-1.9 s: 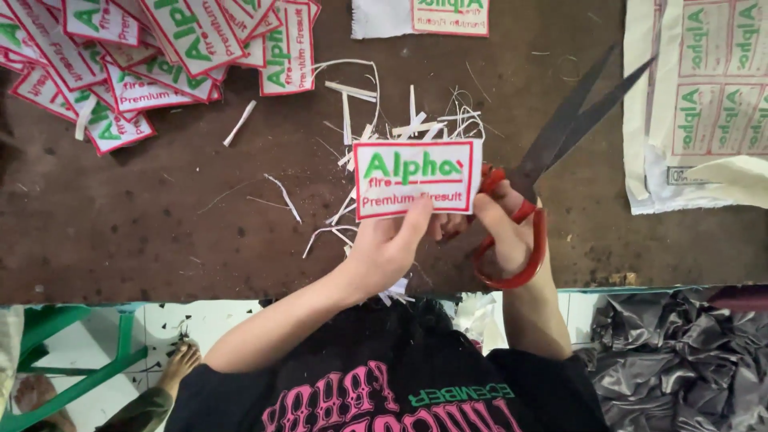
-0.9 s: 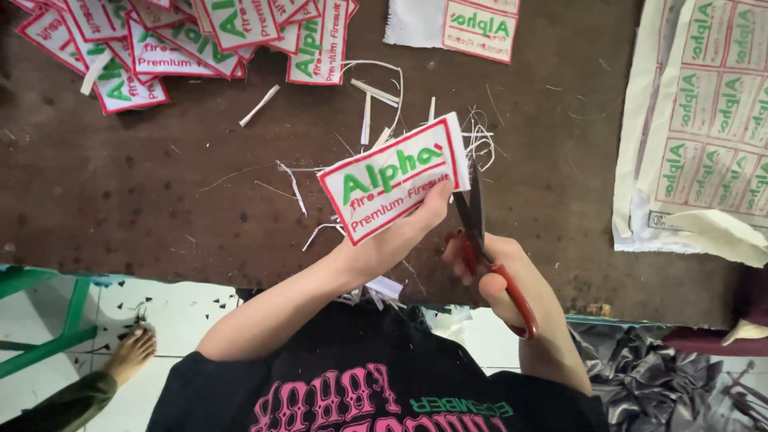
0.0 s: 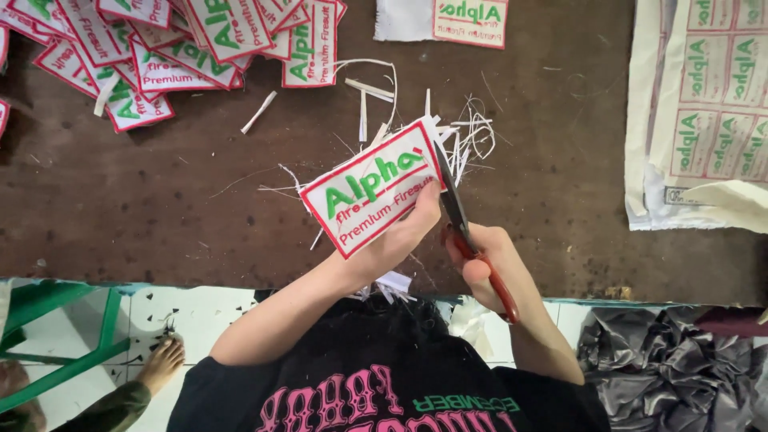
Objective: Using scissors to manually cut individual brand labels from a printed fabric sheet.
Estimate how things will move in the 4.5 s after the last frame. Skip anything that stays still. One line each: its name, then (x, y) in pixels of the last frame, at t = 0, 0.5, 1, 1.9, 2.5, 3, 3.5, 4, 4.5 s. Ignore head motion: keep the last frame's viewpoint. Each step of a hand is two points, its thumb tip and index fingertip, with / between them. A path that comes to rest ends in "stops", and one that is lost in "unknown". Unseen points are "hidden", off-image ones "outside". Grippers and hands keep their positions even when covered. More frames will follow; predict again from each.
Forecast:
red-handled scissors: (461, 228) (455, 214) (450, 213) (460, 210) (479, 232) (491, 220) (488, 224) (484, 224) (479, 221)
single red-bordered Alpha label: (374, 187) (379, 186) (380, 194) (386, 204) (353, 170) (377, 180) (380, 187) (375, 191) (373, 190)
left hand: (440, 205)/(443, 206) (451, 194)/(454, 190) (442, 195)/(445, 187) (443, 200)/(446, 183) (407, 163)/(429, 149) (425, 181)/(415, 218) (425, 196)/(416, 223) (426, 200)/(416, 213) (426, 202)/(417, 215)
right hand: (481, 277)/(454, 265) (472, 269)/(446, 260) (467, 267)/(439, 265) (478, 257)/(446, 264) (442, 275)/(478, 225) (460, 274)/(511, 217) (458, 286)/(504, 227) (460, 291)/(501, 231) (453, 295)/(495, 233)

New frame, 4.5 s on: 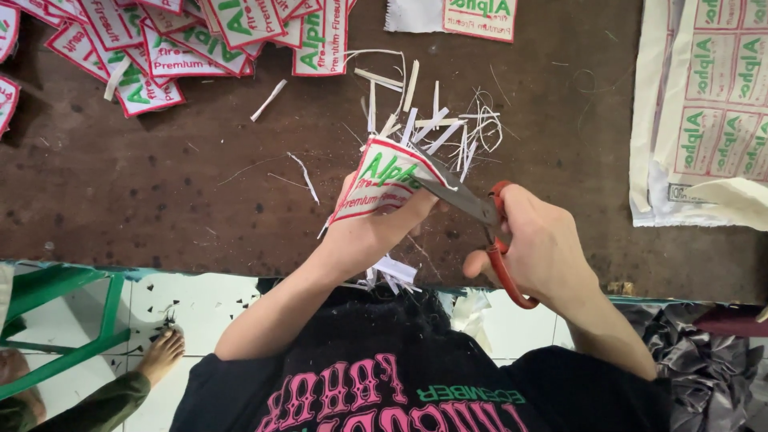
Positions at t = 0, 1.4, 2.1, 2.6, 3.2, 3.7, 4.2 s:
red-handled scissors: (486, 214) (479, 209) (470, 206) (463, 199) (457, 195) stops
single red-bordered Alpha label: (384, 179) (393, 169) (396, 176) (398, 174) (410, 185) (412, 192) (414, 194)
left hand: (436, 192)/(427, 204) (419, 175)/(420, 167) (427, 182)/(429, 169) (403, 159)/(400, 155) (416, 174)/(409, 173) (409, 162)/(407, 161) (416, 164)/(415, 163)
right hand: (460, 285)/(501, 226) (448, 269)/(491, 224) (445, 263)/(485, 223) (438, 261)/(477, 220) (435, 262)/(473, 215) (429, 258)/(469, 217) (440, 257)/(460, 222)

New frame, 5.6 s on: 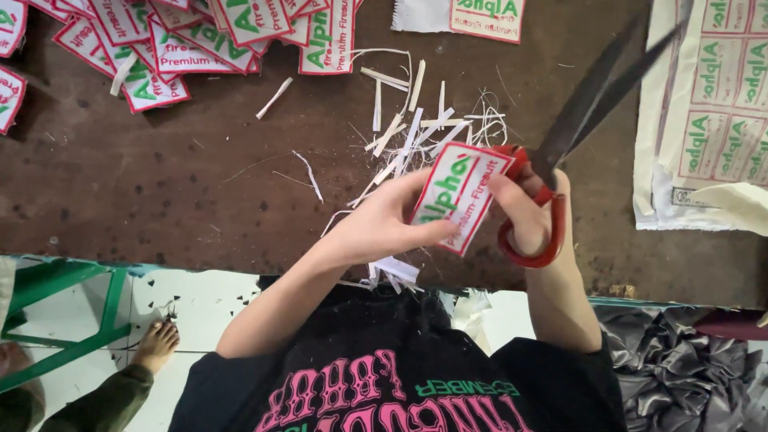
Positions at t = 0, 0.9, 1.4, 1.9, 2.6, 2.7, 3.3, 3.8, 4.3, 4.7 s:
red-handled scissors: (545, 162) (502, 214) (503, 215) (498, 212) (493, 207) (493, 206) (480, 202) (477, 200) (471, 197) (469, 195)
single red-bordered Alpha label: (460, 197) (392, 142) (391, 149) (385, 147) (395, 146) (396, 145) (403, 162) (409, 165) (416, 177) (421, 189)
left hand: (453, 226)/(450, 204) (446, 174)/(449, 160) (452, 182)/(459, 184) (447, 177)/(456, 178) (425, 172)/(424, 150) (427, 168)/(426, 143) (437, 180)/(433, 158) (418, 166)/(415, 143) (417, 158)/(413, 153) (425, 170)/(419, 169)
right hand: (486, 174)/(482, 176) (463, 261)/(518, 217) (468, 272)/(515, 226) (465, 262)/(511, 230) (459, 259)/(503, 224) (458, 260)/(502, 224) (450, 260)/(488, 222) (448, 255)/(491, 222) (440, 250)/(482, 217) (438, 242)/(483, 216)

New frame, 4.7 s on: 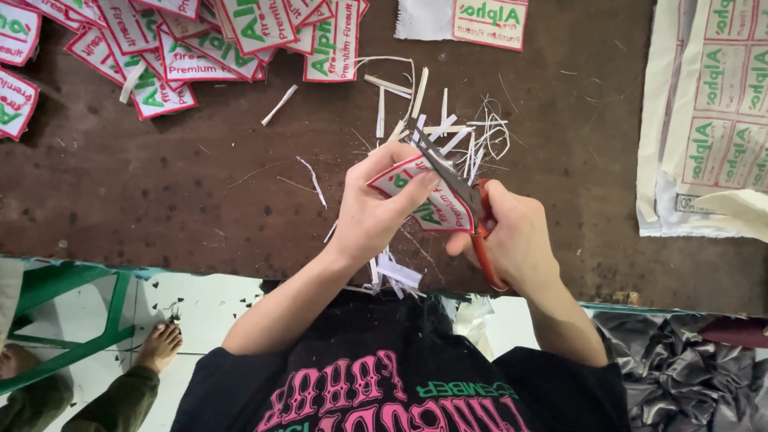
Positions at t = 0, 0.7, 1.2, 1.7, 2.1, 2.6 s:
red-handled scissors: (472, 200) (467, 199) (518, 220) (500, 240) (518, 238) (524, 236)
single red-bordered Alpha label: (424, 194) (426, 200) (372, 160) outside stops
narrow fabric strip of Alpha labels: (462, 20) (462, 20) (462, 20) (462, 20) outside outside
left hand: (428, 177)/(422, 175) (427, 167)/(425, 165) (359, 113)/(366, 98) outside (484, 35)/(490, 17) (495, 48)/(487, 3)
right hand: (441, 248)/(486, 222) (434, 248)/(479, 223) (562, 238)/(486, 261) (534, 253)/(479, 284) (537, 250)/(487, 275) (543, 248)/(491, 276)

